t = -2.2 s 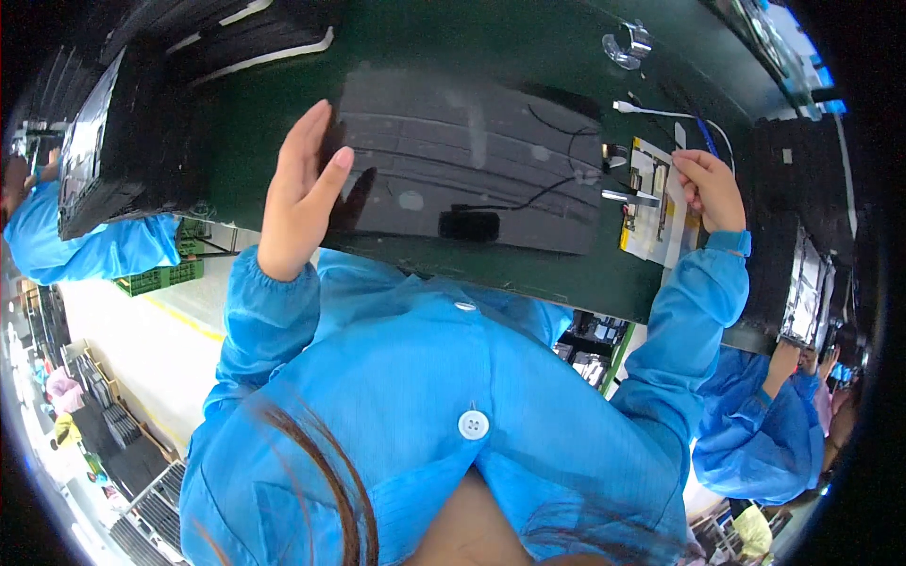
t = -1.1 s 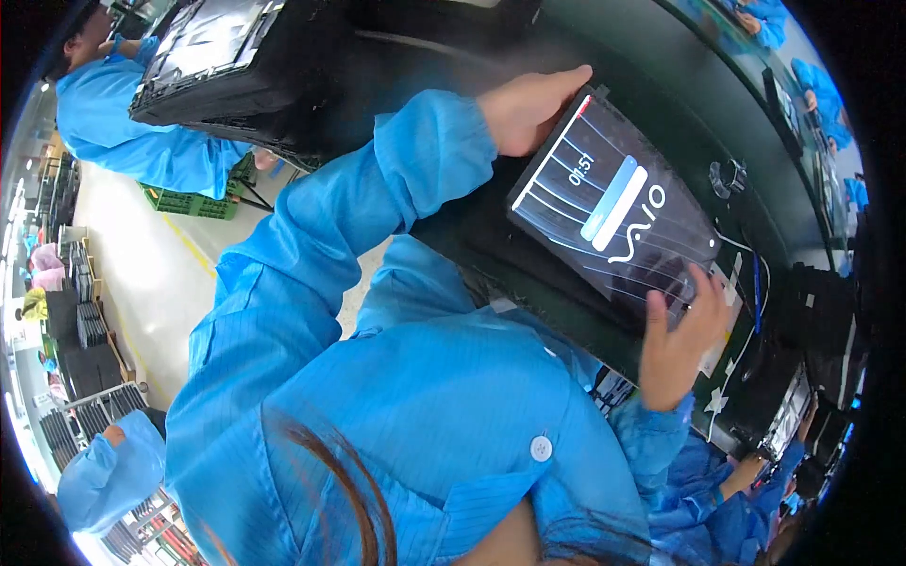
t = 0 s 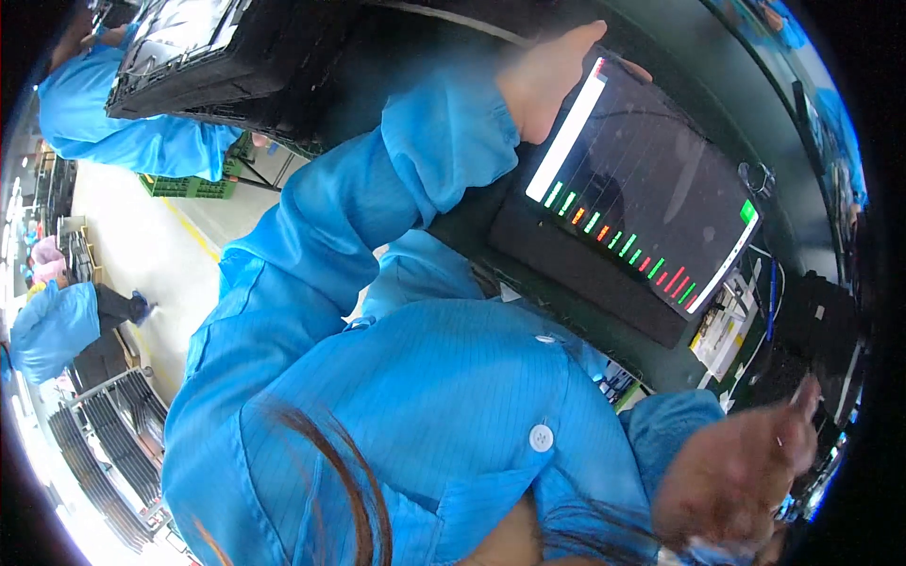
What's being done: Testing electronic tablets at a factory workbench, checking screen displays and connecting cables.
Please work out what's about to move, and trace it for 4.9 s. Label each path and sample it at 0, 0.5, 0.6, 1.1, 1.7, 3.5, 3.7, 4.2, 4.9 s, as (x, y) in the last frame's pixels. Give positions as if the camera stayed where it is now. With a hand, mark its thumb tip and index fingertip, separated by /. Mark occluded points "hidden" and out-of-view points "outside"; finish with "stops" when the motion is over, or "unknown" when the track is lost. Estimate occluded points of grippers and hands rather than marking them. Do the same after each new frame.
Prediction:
black tablet: (646, 187) (645, 181) (646, 187) (626, 178) (639, 174) (645, 195) (634, 185) (637, 177) (631, 184)
clear protective film: hidden hidden hidden hidden hidden (646, 195) (642, 189) (694, 242) (727, 283)
left hand: (599, 36)/(644, 84) (607, 45)/(648, 88) (612, 52)/(651, 88) (602, 66)/(620, 82) (577, 114)/(602, 104) (616, 72)/(638, 91) (602, 118)/(626, 93) (657, 115)/(655, 102) (616, 125)/(642, 84)
right hand: (678, 516)/(717, 475) (790, 402)/(822, 337) (798, 342)/(811, 282) (639, 99)/(640, 72) (607, 149)/(591, 116) (716, 306)/(728, 288) (678, 219)/(696, 189) (814, 277)/(771, 281) (833, 331)/(813, 334)

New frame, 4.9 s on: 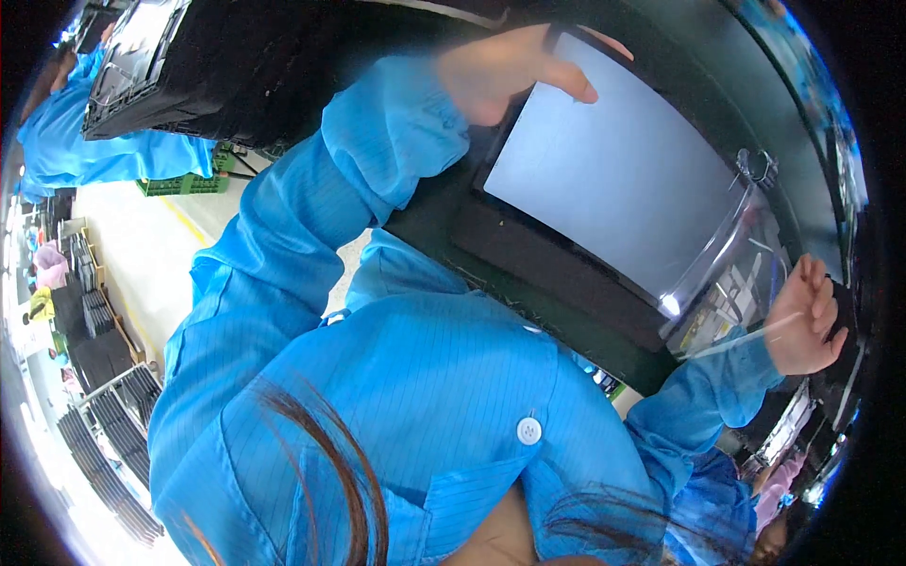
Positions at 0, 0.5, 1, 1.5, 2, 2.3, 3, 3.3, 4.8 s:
black tablet: (616, 170) (622, 166) (628, 168) (629, 171) (626, 174) (628, 170) (626, 162) (615, 157) (599, 148)
clear protective film: (725, 276) (660, 267) (635, 171) hidden hidden hidden hidden hidden hidden
left hand: (590, 106)/(623, 59) (610, 73)/(630, 49) (554, 5)/(608, 45) outside/(636, 61) (576, 2)/(633, 62) (580, 2)/(640, 64) outside/(613, 38) outside/(599, 33) outside/(579, 23)
right hand: (836, 336)/(815, 337) (701, 407)/(716, 330) (645, 243)/(649, 209) (692, 325)/(695, 341) (619, 321)/(634, 323) (608, 305)/(622, 308) (751, 238)/(756, 225) (740, 226)/(751, 218) (715, 256)/(718, 240)

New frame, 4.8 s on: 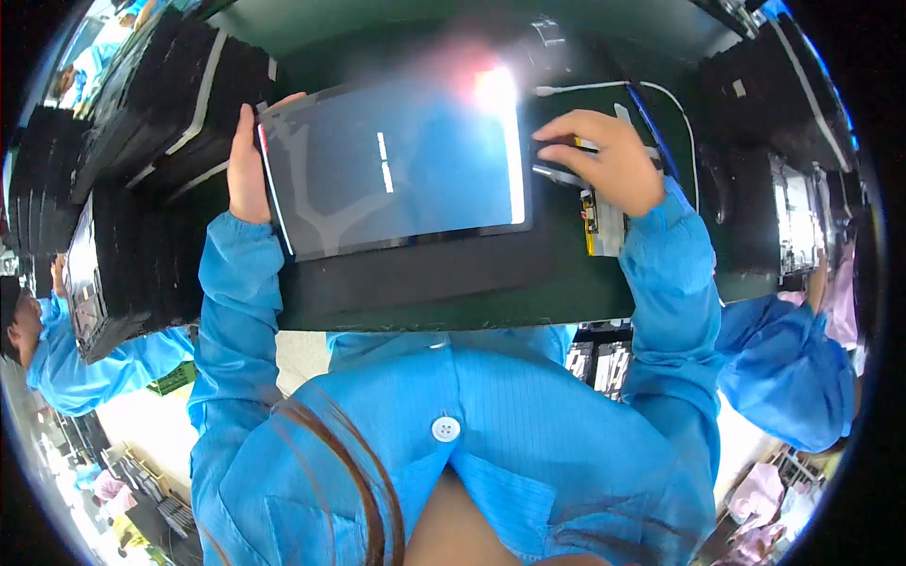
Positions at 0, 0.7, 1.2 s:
right hand: (550, 153)/(544, 137) (707, 164)/(709, 141) (545, 163)/(539, 137)

